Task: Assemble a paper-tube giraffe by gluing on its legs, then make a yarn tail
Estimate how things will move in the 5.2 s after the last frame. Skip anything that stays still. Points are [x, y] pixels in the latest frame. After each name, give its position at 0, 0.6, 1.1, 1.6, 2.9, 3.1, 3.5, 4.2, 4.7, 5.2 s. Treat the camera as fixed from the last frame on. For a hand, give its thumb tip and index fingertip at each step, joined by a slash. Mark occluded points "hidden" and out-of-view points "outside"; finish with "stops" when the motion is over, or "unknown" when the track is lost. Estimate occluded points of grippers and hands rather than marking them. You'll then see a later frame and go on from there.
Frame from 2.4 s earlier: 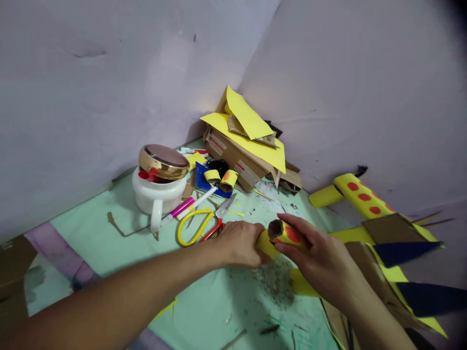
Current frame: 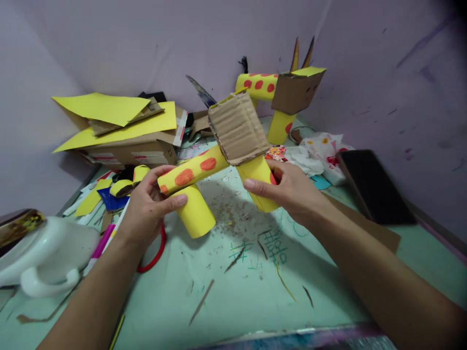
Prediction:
paper-tube giraffe with blue-backed ears: [219, 160] [218, 168] [210, 167] [206, 169] [217, 121] [215, 120] [214, 120] [199, 130] [204, 126] [219, 126]
left hand: [189, 196]/[176, 170] [175, 205]/[180, 186] [175, 202]/[186, 190] unknown
right hand: [242, 183]/[249, 181] [266, 216]/[265, 127] [253, 169]/[239, 116] [249, 160]/[242, 111] [236, 85]/[243, 76] [234, 86]/[243, 71] [233, 85]/[245, 70] [222, 107]/[235, 85] [225, 99]/[243, 75] [247, 80]/[249, 89]

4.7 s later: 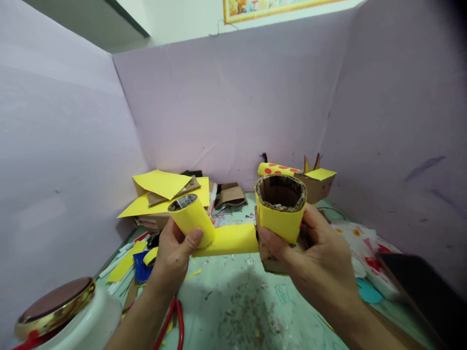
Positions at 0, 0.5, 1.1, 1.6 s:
paper-tube giraffe with blue-backed ears: [244, 238] [252, 228] [248, 221] [234, 237]
left hand: [201, 227]/[201, 216] [175, 210]/[189, 198] [207, 228]/[210, 216] [223, 232]/[221, 230]
right hand: [262, 228]/[273, 205] [276, 204]/[276, 200] [268, 224]/[287, 204] [252, 244]/[272, 220]

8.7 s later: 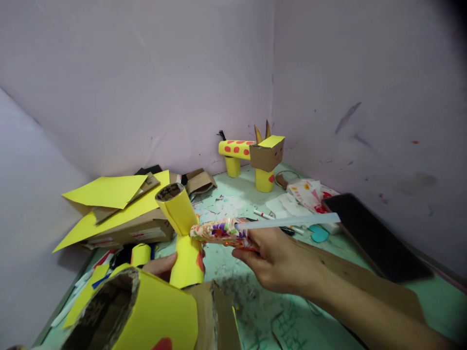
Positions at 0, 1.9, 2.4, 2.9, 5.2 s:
paper-tube giraffe with blue-backed ears: hidden [200, 283] [200, 285] [200, 272] [185, 251]
floral-patterned hot glue gun: [221, 232] [257, 211] stops
right hand: [238, 252]/[251, 256] [185, 220]/[181, 191] [189, 224]/[184, 194] [205, 205]/[201, 159] [181, 253]/[177, 223]

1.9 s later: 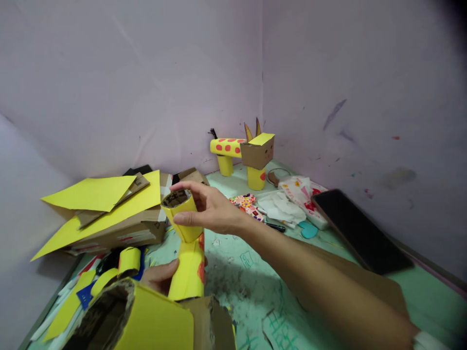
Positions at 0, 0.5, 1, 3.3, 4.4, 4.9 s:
paper-tube giraffe with blue-backed ears: [186, 287] [185, 289] [187, 275] [169, 254] stops
right hand: [170, 222]/[167, 191] [174, 226]/[169, 195] [186, 206]/[186, 157] [164, 257]/[160, 225] [162, 258]/[159, 223] [161, 260]/[160, 226]

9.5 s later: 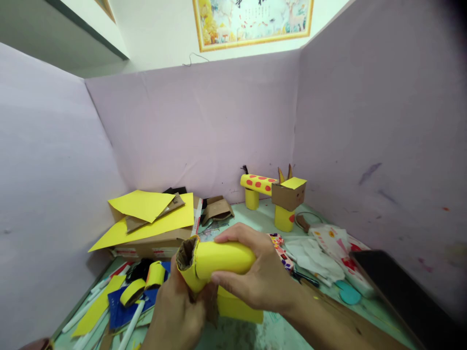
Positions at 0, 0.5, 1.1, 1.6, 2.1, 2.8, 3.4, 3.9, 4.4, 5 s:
paper-tube giraffe with blue-backed ears: [216, 271] [214, 270] [190, 291] [203, 309] [194, 287] [183, 260] [199, 234] [228, 224] [229, 248] [230, 245]
left hand: [213, 275]/[198, 244] [212, 275]/[196, 251] [180, 262]/[184, 249] [208, 269]/[228, 271] unknown
right hand: [214, 275]/[216, 245] [213, 275]/[219, 219] [242, 225]/[238, 223] [226, 248]/[226, 210] [243, 219]/[243, 212] [225, 291]/[180, 275] [223, 267]/[233, 202] [259, 207]/[252, 212] [256, 224]/[247, 241] [253, 277]/[248, 248]

